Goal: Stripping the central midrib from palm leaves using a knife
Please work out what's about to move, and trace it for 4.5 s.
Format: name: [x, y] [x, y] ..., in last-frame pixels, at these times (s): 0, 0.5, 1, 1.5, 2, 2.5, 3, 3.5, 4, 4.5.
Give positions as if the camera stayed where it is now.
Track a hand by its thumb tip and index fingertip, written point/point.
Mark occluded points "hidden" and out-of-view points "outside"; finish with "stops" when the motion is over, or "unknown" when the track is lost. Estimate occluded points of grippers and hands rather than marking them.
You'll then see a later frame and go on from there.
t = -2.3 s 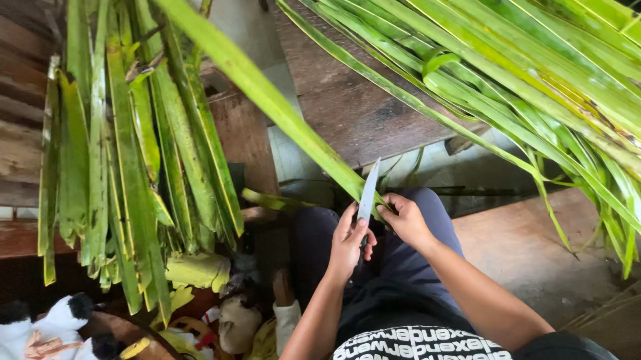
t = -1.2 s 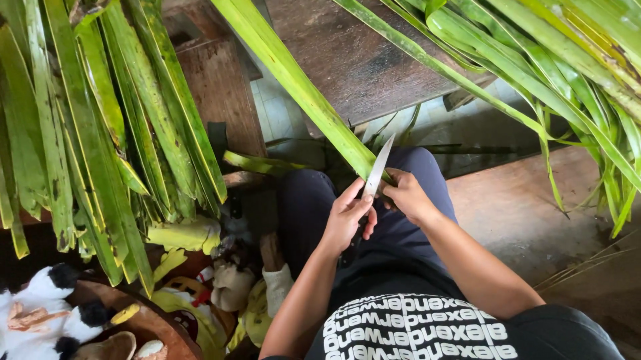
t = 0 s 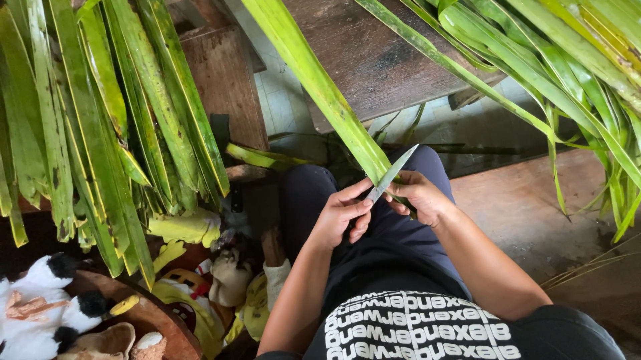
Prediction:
pointed kitchen knife: [378, 191] [379, 185] [378, 188] [382, 185] [378, 178] [386, 178] [389, 190] [384, 191] [376, 180] [368, 175]
long green palm leaf: [325, 95] [312, 96] [301, 99] [294, 97] [294, 93] [331, 90] [338, 112] [321, 109] [320, 109] [308, 97]
left hand: [368, 202]/[374, 178] [367, 202]/[372, 180] [367, 204]/[373, 178] [372, 201]/[374, 177] [372, 196]/[370, 172] [381, 196]/[378, 164] [386, 205]/[382, 178] [380, 206]/[378, 180] [374, 193]/[370, 168] [367, 189]/[362, 165]
right hand: [383, 182]/[387, 186] [384, 186]/[385, 191] [384, 186]/[380, 181] [386, 189]/[381, 181] [384, 185]/[383, 186] [394, 179]/[388, 184] [398, 188]/[393, 188] [394, 190]/[389, 190] [392, 187]/[388, 190] [387, 187]/[381, 190]

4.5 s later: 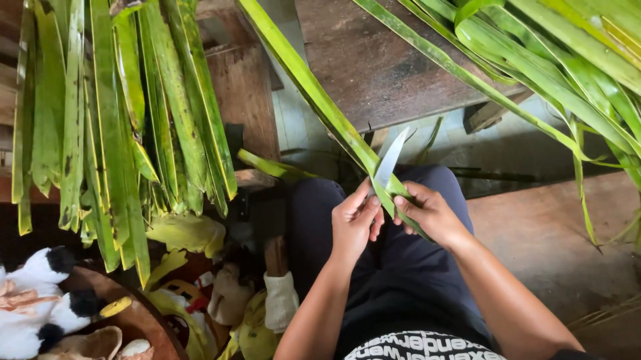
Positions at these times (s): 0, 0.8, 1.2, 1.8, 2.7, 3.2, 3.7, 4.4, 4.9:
pointed kitchen knife: [379, 185] [380, 188] [387, 189] [382, 191] [381, 193] [392, 192] [400, 197] [392, 195] [396, 186]
long green palm leaf: [322, 103] [335, 118] [339, 122] [344, 131] [345, 135] [342, 128] [352, 135] [352, 138] [349, 123]
left hand: [377, 200]/[373, 175] [380, 201]/[373, 175] [389, 203]/[380, 178] [384, 202]/[375, 177] [383, 205]/[375, 181] [392, 209]/[386, 184] [400, 213]/[392, 184] [393, 209]/[386, 184] [395, 204]/[388, 178]
right hand: [398, 199]/[392, 202] [404, 209]/[403, 207] [407, 202]/[401, 197] [408, 211]/[403, 209] [405, 210]/[404, 211] [405, 207]/[396, 184] [411, 210]/[399, 191] [412, 214]/[407, 206] [411, 201]/[401, 189]

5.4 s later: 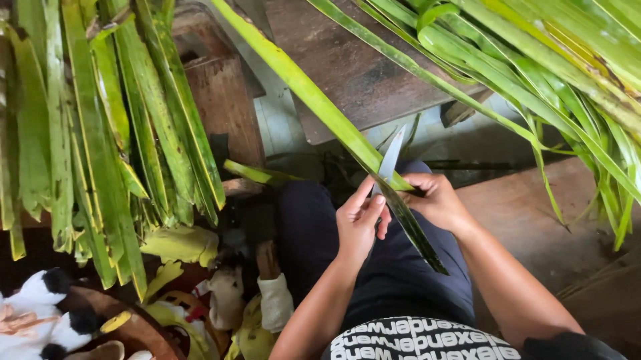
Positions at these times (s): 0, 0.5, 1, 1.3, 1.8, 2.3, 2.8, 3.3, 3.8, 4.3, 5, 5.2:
pointed kitchen knife: [382, 183] [379, 181] [379, 181] [375, 178] [366, 174] [372, 173] [374, 179] [370, 175] [378, 175] [378, 179] [364, 173] [370, 174]
long green palm leaf: [340, 128] [323, 123] [321, 121] [327, 120] [330, 126] [330, 120] [331, 124] [330, 126] [340, 127] [341, 130] [337, 137] [338, 139]
left hand: [381, 199]/[373, 173] [381, 199]/[372, 174] [376, 198]/[369, 169] [374, 196]/[366, 169] [368, 189]/[359, 163] [373, 192]/[365, 166] [376, 194]/[366, 166] [371, 192]/[363, 164] [379, 192]/[371, 167] [378, 195]/[367, 163] [367, 188]/[355, 162] [374, 191]/[362, 166]
right hand: [400, 202]/[392, 193] [391, 194]/[382, 186] [389, 191]/[387, 191] [386, 190]/[385, 190] [389, 195]/[385, 188] [385, 188]/[376, 177] [392, 191]/[381, 176] [387, 194]/[382, 188] [386, 189]/[379, 182] [390, 190]/[380, 177] [396, 196]/[387, 186] [393, 189]/[379, 172]

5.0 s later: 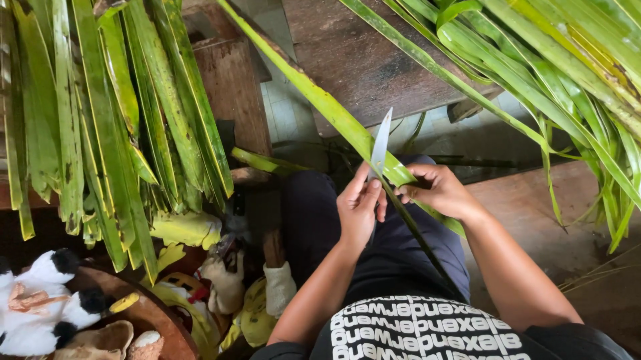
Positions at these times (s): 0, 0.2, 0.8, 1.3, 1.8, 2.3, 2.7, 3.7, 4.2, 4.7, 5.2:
pointed kitchen knife: [376, 169] [382, 170] [391, 175] [388, 176] [386, 173] [390, 174] [385, 172] [384, 141] [401, 156] [391, 183] [383, 188]
long green palm leaf: [351, 132] [351, 134] [360, 137] [356, 139] [358, 136] [361, 138] [356, 137] [353, 112] [367, 128] [357, 153] [344, 160]
left hand: [377, 183]/[367, 158] [385, 187]/[374, 162] [391, 192]/[382, 167] [388, 192]/[382, 168] [386, 189]/[379, 164] [390, 191]/[380, 162] [387, 189]/[379, 162] [390, 152]/[371, 131] [403, 170]/[386, 146] [392, 194]/[379, 168] [382, 199]/[388, 195]
right hand: [405, 193]/[396, 183] [402, 186]/[390, 168] [400, 184]/[395, 177] [402, 188]/[396, 181] [399, 185]/[393, 175] [403, 188]/[395, 179] [402, 186]/[393, 179] [405, 148]/[395, 138] [421, 164]/[412, 156] [400, 189]/[393, 181] [397, 199]/[386, 187]

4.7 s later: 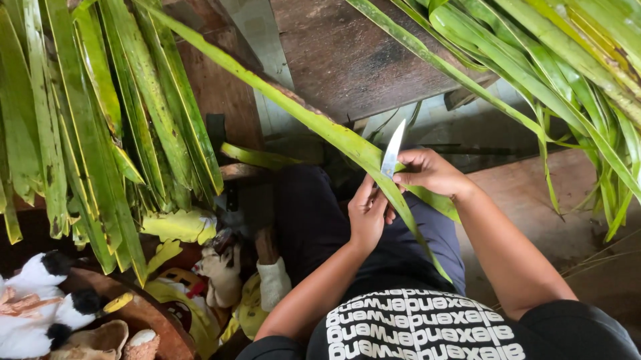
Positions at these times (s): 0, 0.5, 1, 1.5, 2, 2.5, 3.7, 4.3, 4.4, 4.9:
long green palm leaf: [351, 146] [337, 153] [340, 148] [344, 148] [343, 149] [342, 148] [343, 151] [350, 149] stops
left hand: [387, 186]/[374, 160] [377, 192]/[383, 188] [375, 185]/[383, 189] [379, 192]/[373, 166] [377, 190]/[370, 163] [373, 187]/[370, 163] [374, 186]/[369, 161] [386, 193]/[378, 164] stops

